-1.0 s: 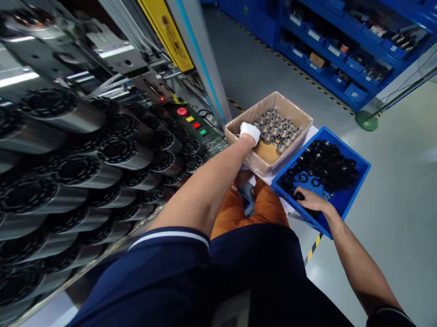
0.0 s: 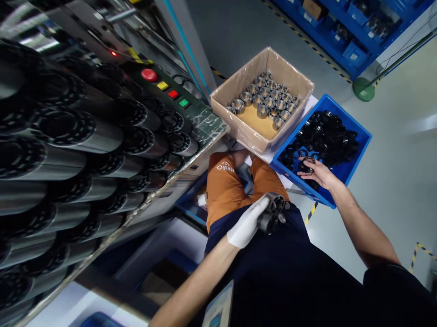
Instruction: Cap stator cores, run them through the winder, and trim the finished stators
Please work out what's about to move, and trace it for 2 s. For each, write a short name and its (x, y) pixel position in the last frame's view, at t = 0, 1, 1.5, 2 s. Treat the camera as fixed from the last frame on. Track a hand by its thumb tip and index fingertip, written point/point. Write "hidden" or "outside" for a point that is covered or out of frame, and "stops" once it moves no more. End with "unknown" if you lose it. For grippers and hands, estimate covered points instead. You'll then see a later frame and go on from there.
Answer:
steel stator core: (274, 203) (252, 207) (236, 210) (235, 212)
steel stator core: (268, 223) (251, 229) (239, 234) (239, 237)
handful of black plastic end caps: (307, 167) (259, 204) (256, 213) hidden
right hand: (302, 159)/(299, 159) (249, 205)/(235, 198) (246, 204)/(238, 204) unknown

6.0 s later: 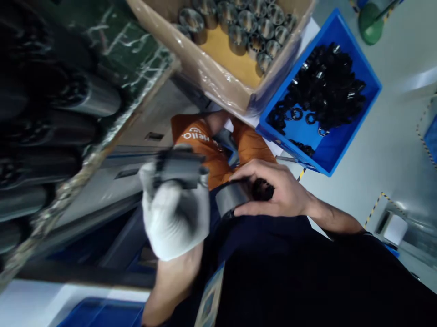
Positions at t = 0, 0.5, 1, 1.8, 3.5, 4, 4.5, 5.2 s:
steel stator core: (179, 169) (240, 181) (235, 182) (185, 284) hidden hidden hidden hidden
steel stator core: (234, 199) (246, 200) (243, 201) (208, 303) hidden hidden hidden hidden
handful of black plastic end caps: hidden (305, 120) (320, 125) (201, 317) hidden hidden hidden hidden
left hand: (161, 179)/(168, 166) (231, 169)/(242, 175) (221, 162)/(244, 177) (143, 311)/(175, 253) unknown
right hand: (225, 221)/(226, 185) (293, 127)/(293, 124) (305, 138)/(311, 123) outside unknown

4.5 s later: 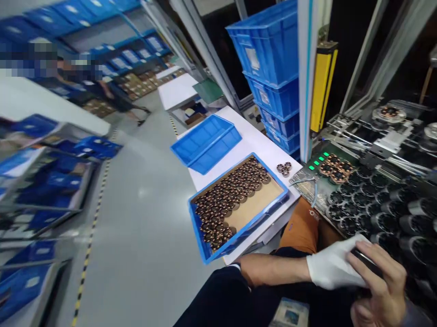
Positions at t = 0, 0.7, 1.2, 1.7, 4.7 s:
steel stator core: (362, 259) (366, 187) (378, 181) (379, 181) hidden
right hand: (358, 304)/(349, 262) (361, 314)/(351, 306) (351, 303)/(344, 296) (352, 296)/(344, 290) unknown

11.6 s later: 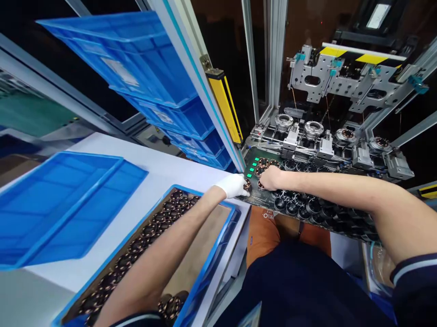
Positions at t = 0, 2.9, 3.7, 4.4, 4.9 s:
capped stator core: hidden hidden (337, 179) (290, 128) (295, 118)
capped stator core: hidden hidden (353, 183) (331, 139) (339, 132)
left hand: (253, 186)/(250, 182) (258, 189)/(255, 182) (336, 187)/(341, 166) (300, 137)/(290, 122) (298, 128)/(298, 110)
right hand: (263, 195)/(261, 186) (263, 209)/(264, 199) (346, 191)/(343, 174) (323, 148)/(327, 135) (329, 139)/(335, 121)

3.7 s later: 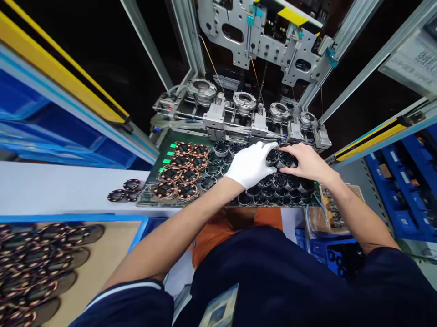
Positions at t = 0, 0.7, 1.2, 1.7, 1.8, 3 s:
capped stator core: (272, 158) (211, 100) (208, 82) (203, 93) (207, 102) (245, 161)
capped stator core: (287, 160) (264, 115) (270, 106) (266, 111) (265, 116) (292, 156)
left hand: (272, 167)/(275, 144) (227, 113)/(211, 91) (216, 98)/(212, 71) (226, 114)/(210, 91) (226, 113)/(210, 92) (257, 188)/(247, 141)
right hand: (281, 169)/(278, 152) (257, 126)/(260, 110) (260, 114)/(265, 93) (257, 121)/(263, 109) (256, 122)/(262, 109) (286, 185)/(286, 148)

